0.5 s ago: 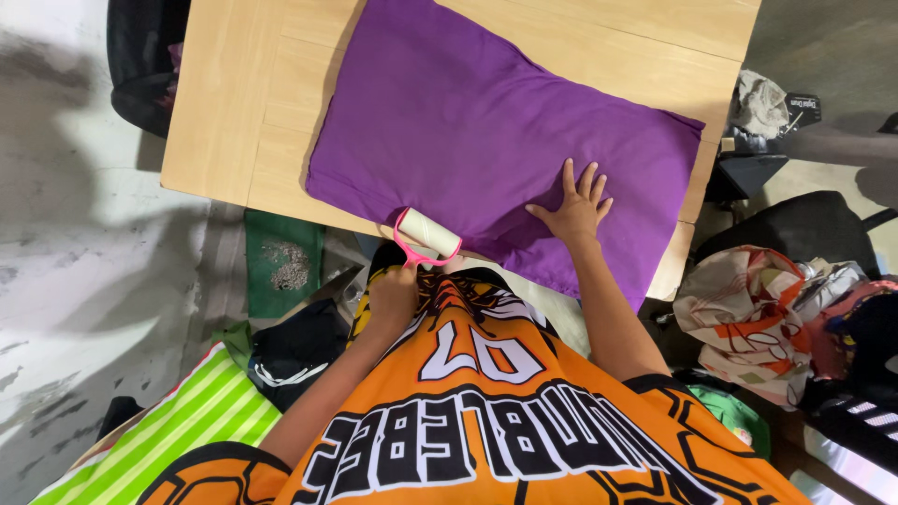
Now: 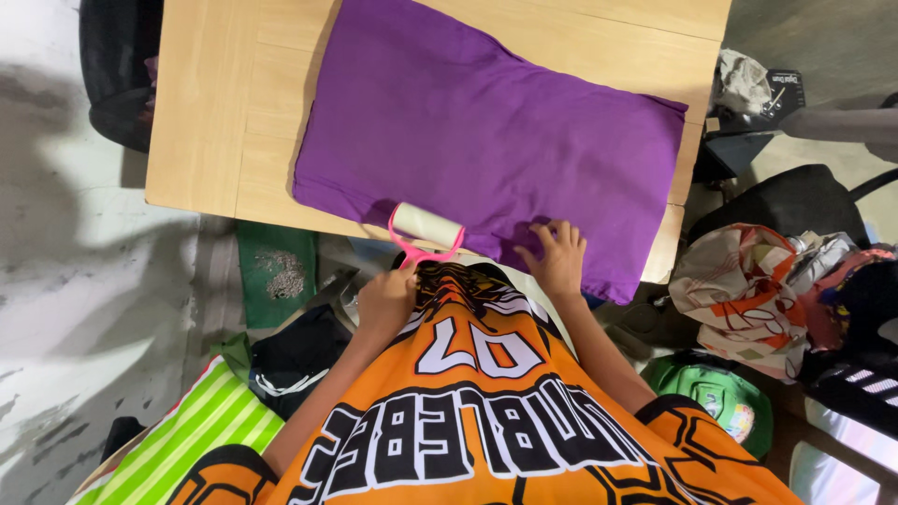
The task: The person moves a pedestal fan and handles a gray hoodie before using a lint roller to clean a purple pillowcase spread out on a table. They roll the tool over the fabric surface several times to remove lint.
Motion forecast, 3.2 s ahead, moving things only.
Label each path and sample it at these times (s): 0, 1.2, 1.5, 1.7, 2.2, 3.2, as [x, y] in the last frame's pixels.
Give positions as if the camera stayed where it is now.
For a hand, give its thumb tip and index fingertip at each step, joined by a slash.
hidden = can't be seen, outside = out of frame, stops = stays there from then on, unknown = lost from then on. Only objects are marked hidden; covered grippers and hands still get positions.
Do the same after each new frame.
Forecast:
pink lint roller: [425, 233] [433, 247] [437, 243] [489, 238] [447, 210] [564, 230]
purple pillowcase: [487, 154] [489, 158] [488, 157] [486, 152] [494, 137] [513, 129]
left hand: [413, 278]/[415, 270] [389, 280]/[405, 262] [389, 254]/[406, 245] [445, 250]/[460, 244] [401, 222]/[418, 212] [520, 233]/[536, 226]
right hand: [520, 251]/[534, 226] [519, 279]/[545, 216] [516, 280]/[544, 217] [516, 279]/[544, 217] [599, 223]/[634, 192] [630, 253]/[657, 233]

